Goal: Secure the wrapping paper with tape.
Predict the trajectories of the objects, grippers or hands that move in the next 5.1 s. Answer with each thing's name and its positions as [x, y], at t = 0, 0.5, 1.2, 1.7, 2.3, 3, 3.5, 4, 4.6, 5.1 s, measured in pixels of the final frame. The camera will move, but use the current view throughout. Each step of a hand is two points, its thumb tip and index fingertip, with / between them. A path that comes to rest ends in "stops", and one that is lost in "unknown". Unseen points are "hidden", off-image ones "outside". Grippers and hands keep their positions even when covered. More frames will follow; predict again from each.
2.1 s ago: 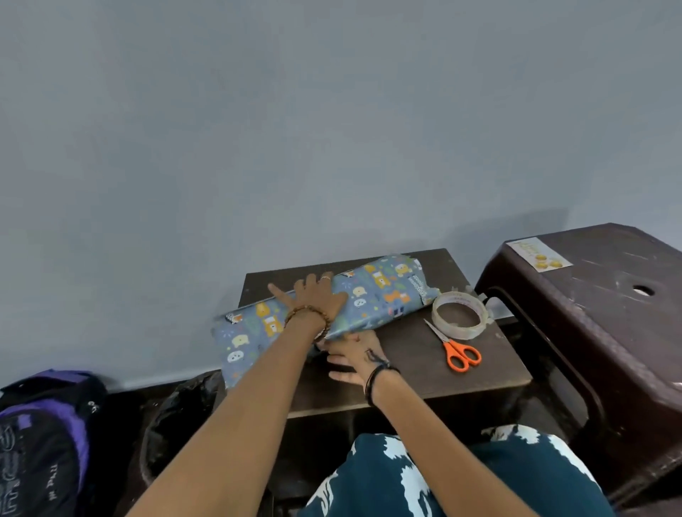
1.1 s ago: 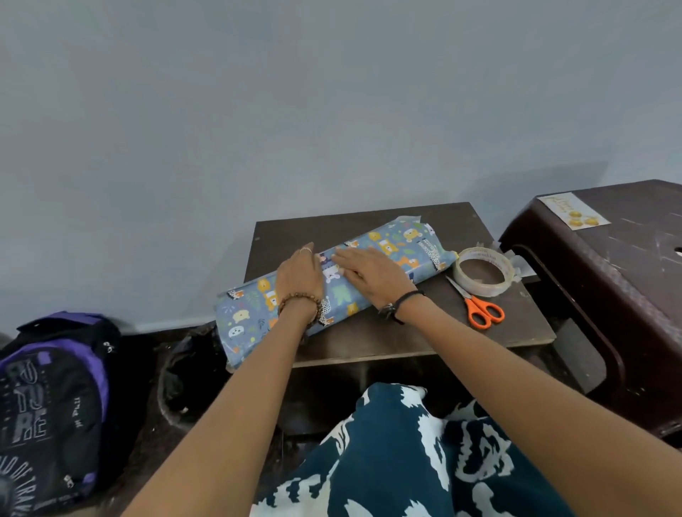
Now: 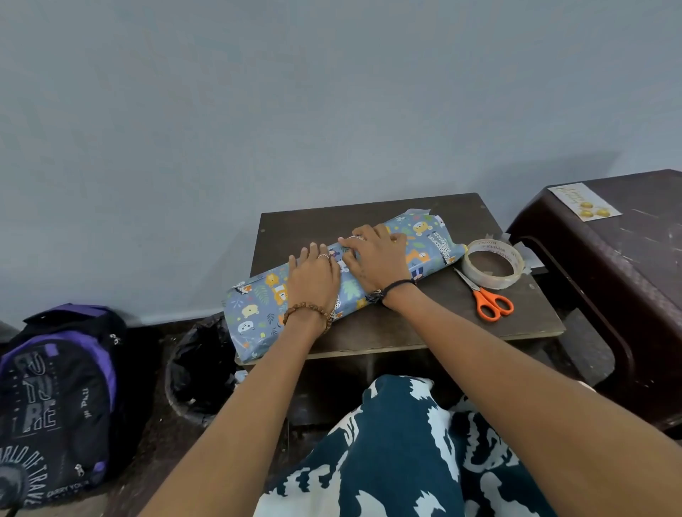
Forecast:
left hand: [328, 255]/[320, 242] [328, 257]/[320, 239] [311, 229]/[316, 238] [308, 240]/[315, 243] [322, 265]/[315, 245] [327, 261]/[318, 247] [314, 229]/[312, 234] [318, 245]/[319, 239] [336, 268]/[326, 250] [337, 270]/[326, 252]
right hand: [349, 246]/[343, 239] [349, 259]/[349, 234] [329, 256]/[324, 234] [324, 269]/[329, 238] [333, 266]/[336, 236] [344, 272]/[347, 243] [327, 270]/[332, 240] [327, 279]/[333, 242] [341, 266]/[345, 240] [476, 270]/[472, 247]

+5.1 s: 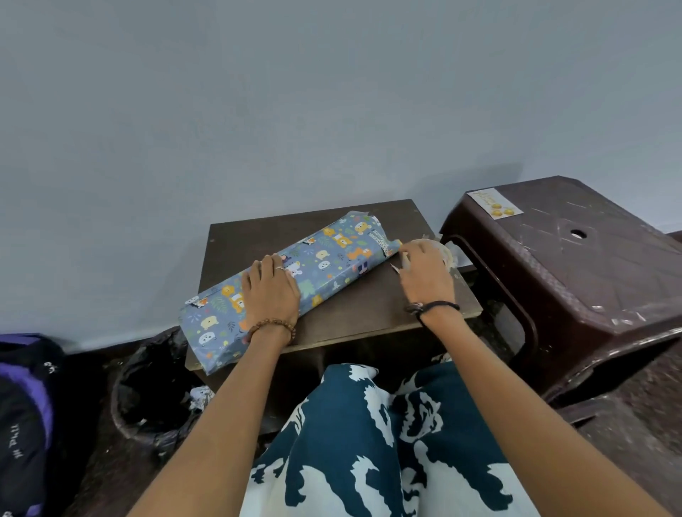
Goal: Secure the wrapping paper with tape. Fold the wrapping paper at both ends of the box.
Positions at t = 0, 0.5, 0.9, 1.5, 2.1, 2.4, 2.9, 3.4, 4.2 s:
small piece of clear tape: hidden hidden hidden [421, 269] [300, 245] [282, 251] [283, 255] [283, 253] [294, 248]
right hand: [407, 264]/[404, 245] [427, 266]/[425, 264] [421, 269]/[423, 274] [427, 271]/[428, 276] [300, 242]/[303, 243] [284, 246]/[288, 247] [285, 247]/[287, 249] [280, 252]/[291, 231] [301, 233]/[293, 233]

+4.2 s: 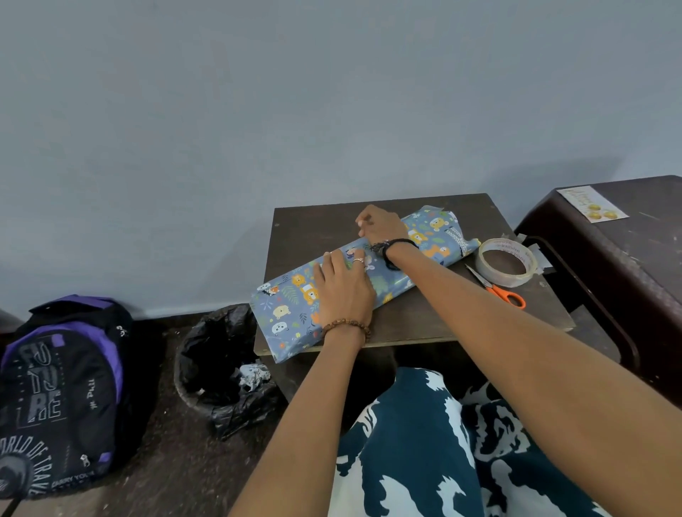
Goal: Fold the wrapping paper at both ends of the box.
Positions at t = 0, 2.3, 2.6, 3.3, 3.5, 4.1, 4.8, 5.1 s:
box wrapped in blue cartoon paper: [360, 277] [399, 255] [398, 254] stops
right hand: [370, 225]/[361, 224] [458, 270]/[447, 270] [460, 290]/[445, 285] [423, 321]/[438, 288] [431, 316]/[441, 288] [452, 324]/[440, 292] [429, 316]/[437, 297] [429, 309]/[438, 310]

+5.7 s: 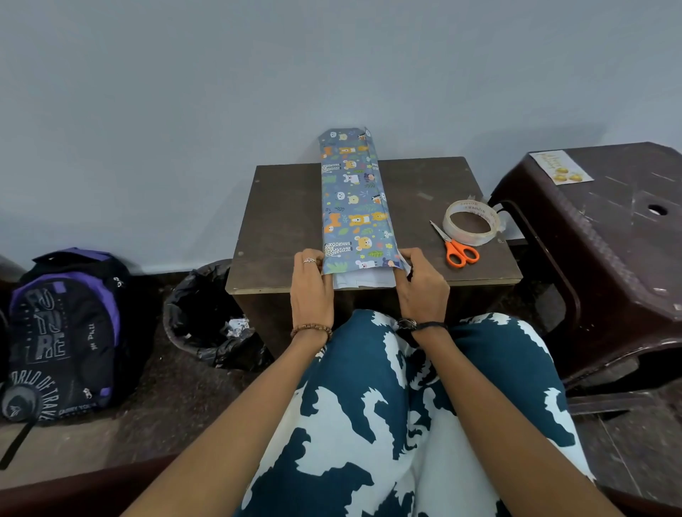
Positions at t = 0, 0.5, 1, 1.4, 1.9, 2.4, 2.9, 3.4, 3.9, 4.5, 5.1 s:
left hand: [326, 266]/[325, 261] [331, 266]/[330, 267] [331, 275]/[333, 243] [320, 279]/[336, 257] [289, 266]/[319, 231] [322, 259]/[337, 240] [323, 261]/[336, 244] [330, 260]/[335, 248] [332, 263]/[334, 249] [327, 253]/[336, 254] [336, 252]/[338, 255]
right hand: [395, 260]/[399, 254] [396, 258]/[404, 260] [391, 263]/[395, 237] [401, 268]/[397, 263] [414, 264]/[396, 230] [392, 263]/[380, 241] [379, 256]/[385, 226] [376, 260]/[380, 228] [376, 255]/[386, 237] [388, 250]/[381, 250] [383, 247]/[377, 252]

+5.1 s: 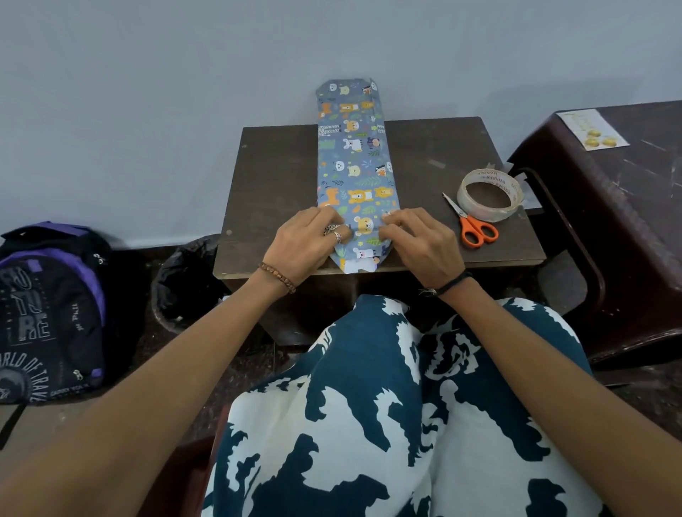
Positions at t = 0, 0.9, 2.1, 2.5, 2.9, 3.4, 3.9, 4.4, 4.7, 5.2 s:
left hand: [338, 232]/[341, 235] [336, 233]/[336, 231] [328, 237]/[356, 206] [330, 236]/[356, 209] [333, 237]/[355, 218] [329, 236]/[337, 239] [342, 235]/[334, 224] [334, 239]/[341, 235] [335, 235]/[340, 226] [362, 233]/[352, 219]
right hand: [392, 225]/[384, 232] [376, 231]/[388, 204] [394, 227]/[391, 226] [386, 225]/[390, 220] [398, 223]/[390, 225] [396, 228]/[387, 234] [374, 235]/[385, 203] [390, 236]/[383, 203] [402, 233]/[383, 203] [396, 245]/[396, 208]

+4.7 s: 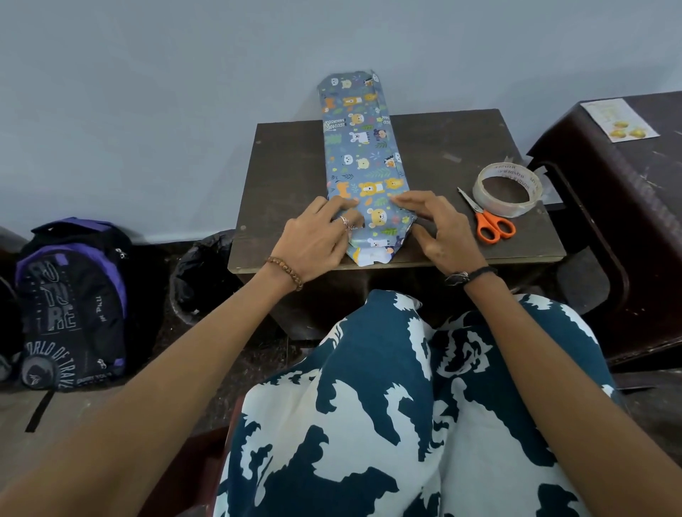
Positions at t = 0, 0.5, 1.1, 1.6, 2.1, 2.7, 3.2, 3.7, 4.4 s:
left hand: [347, 230]/[352, 222] [374, 228]/[364, 215] [375, 226]/[360, 211] [364, 243]/[359, 215] [348, 237]/[366, 215] [352, 236]/[325, 211] [328, 244]/[326, 218] [315, 266]/[331, 215] [335, 234]/[347, 215]
right hand: [415, 228]/[396, 199] [408, 241]/[409, 204] [384, 233]/[414, 213] [396, 239]/[417, 223] [405, 234]/[423, 221] [397, 237]/[412, 226] [404, 235]/[415, 227] [415, 253]/[408, 210] [412, 231]/[400, 209]

